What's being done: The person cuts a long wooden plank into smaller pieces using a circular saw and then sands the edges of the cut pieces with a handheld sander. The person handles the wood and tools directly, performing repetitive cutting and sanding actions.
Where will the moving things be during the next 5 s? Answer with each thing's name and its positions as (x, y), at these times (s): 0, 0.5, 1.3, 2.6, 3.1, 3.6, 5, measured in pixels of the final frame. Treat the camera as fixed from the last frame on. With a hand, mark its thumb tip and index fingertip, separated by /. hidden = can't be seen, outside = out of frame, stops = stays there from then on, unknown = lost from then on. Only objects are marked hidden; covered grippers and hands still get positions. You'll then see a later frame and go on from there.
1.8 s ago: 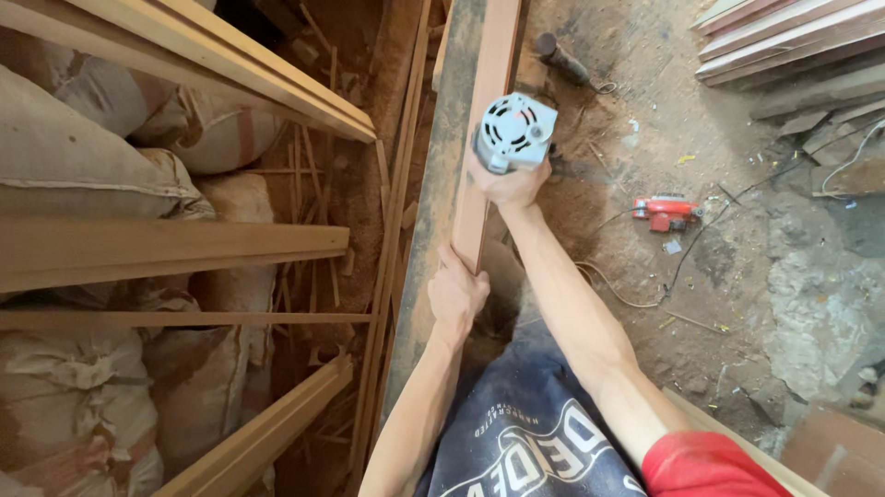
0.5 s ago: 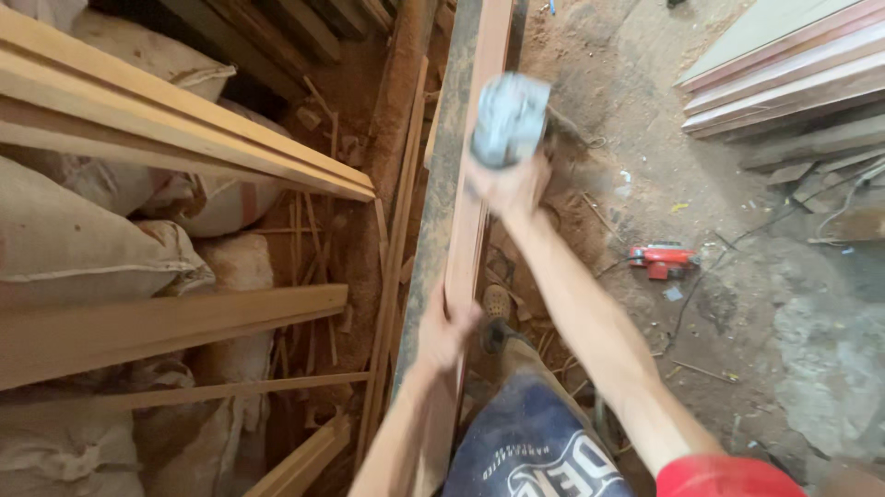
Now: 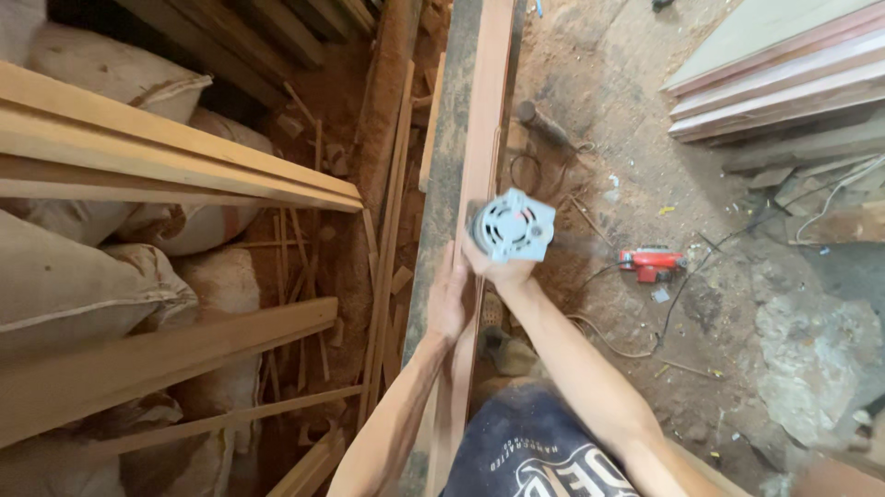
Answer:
light blue handheld trim router: (512, 229) (515, 61) (496, 157) (517, 67) outside outside (541, 316)
left hand: (462, 261)/(454, 238) (478, 267)/(441, 230) (445, 150)/(457, 138) (487, 141)/(455, 122) (492, 161)/(454, 116) (488, 164)/(457, 116) (472, 383)/(468, 353)
right hand: (464, 229)/(480, 210) (471, 82)/(505, 57) (456, 158)/(476, 138) (476, 57)/(485, 51) outside (480, 9)/outside (495, 328)/(527, 301)

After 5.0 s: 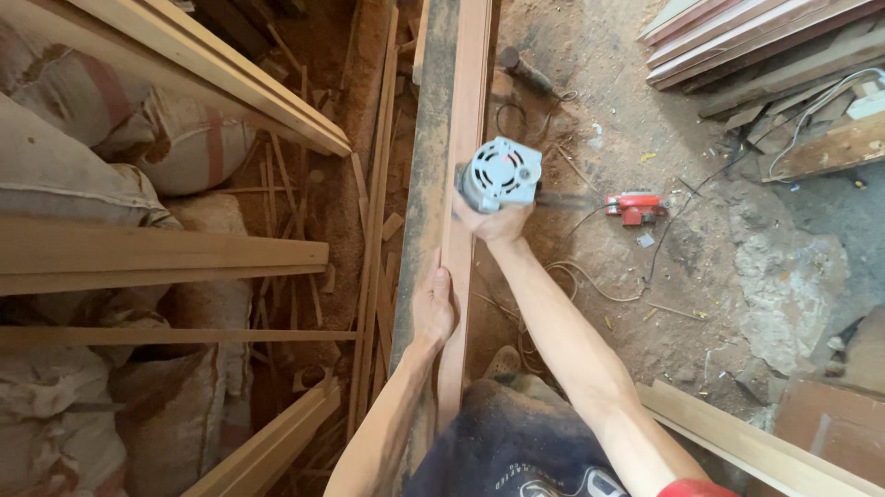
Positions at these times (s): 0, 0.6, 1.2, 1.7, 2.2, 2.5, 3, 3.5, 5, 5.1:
light blue handheld trim router: (501, 177) (504, 130) (474, 317) (488, 240) (498, 204) (473, 415) (476, 401) (489, 294) (484, 486) (489, 474)
left hand: (442, 269)/(438, 249) (445, 270)/(441, 253) (426, 333)/(434, 307) (430, 340)/(433, 315) (431, 351)/(435, 327) (419, 403)/(429, 372) (420, 419)/(425, 390) (424, 415)/(434, 389) (421, 461)/(423, 428) (422, 463)/(434, 437)
right hand: (457, 192)/(487, 163) (457, 168)/(493, 137) (439, 329)/(467, 302) (448, 261)/(483, 228) (457, 238)/(481, 207) (434, 445)/(459, 407) (434, 411)/(461, 388) (444, 316)/(485, 284) (437, 495)/(458, 479) (440, 484)/(463, 466)

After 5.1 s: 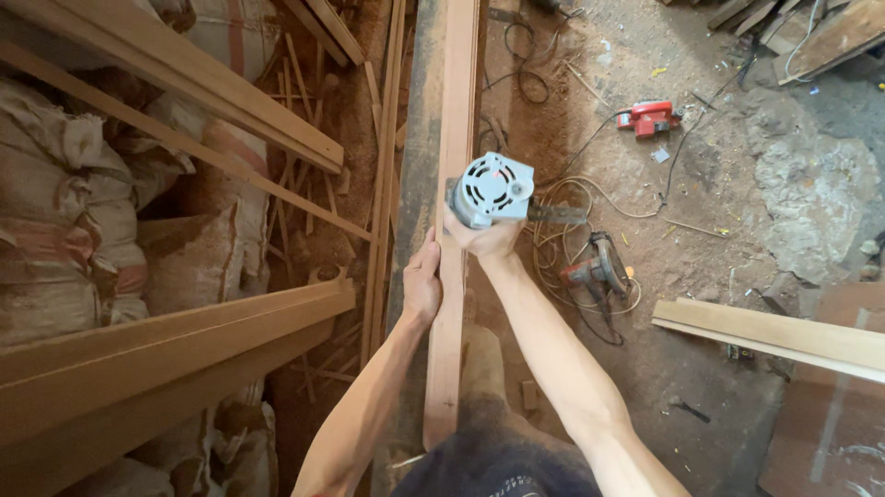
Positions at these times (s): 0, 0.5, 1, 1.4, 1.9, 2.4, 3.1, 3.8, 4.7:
light blue handheld trim router: (492, 192) (487, 92) (475, 374) (484, 314) (480, 177) (473, 440) (481, 405) (487, 397) (498, 332)
left hand: (433, 245)/(445, 235) (433, 243)/(435, 229) (431, 257)/(432, 243) (428, 255)/(432, 240) (429, 261)/(431, 245) (456, 268)/(424, 238) (430, 260)/(429, 244) (445, 264)/(425, 234) (433, 249)/(431, 234)
right hand: (448, 207)/(468, 183) (443, 131)/(463, 111) (435, 368)/(451, 346) (438, 311)/(460, 289) (439, 195)/(464, 170) (438, 434)/(463, 388) (439, 395)/(472, 346) (442, 392)/(481, 351) (460, 331)/(502, 293)

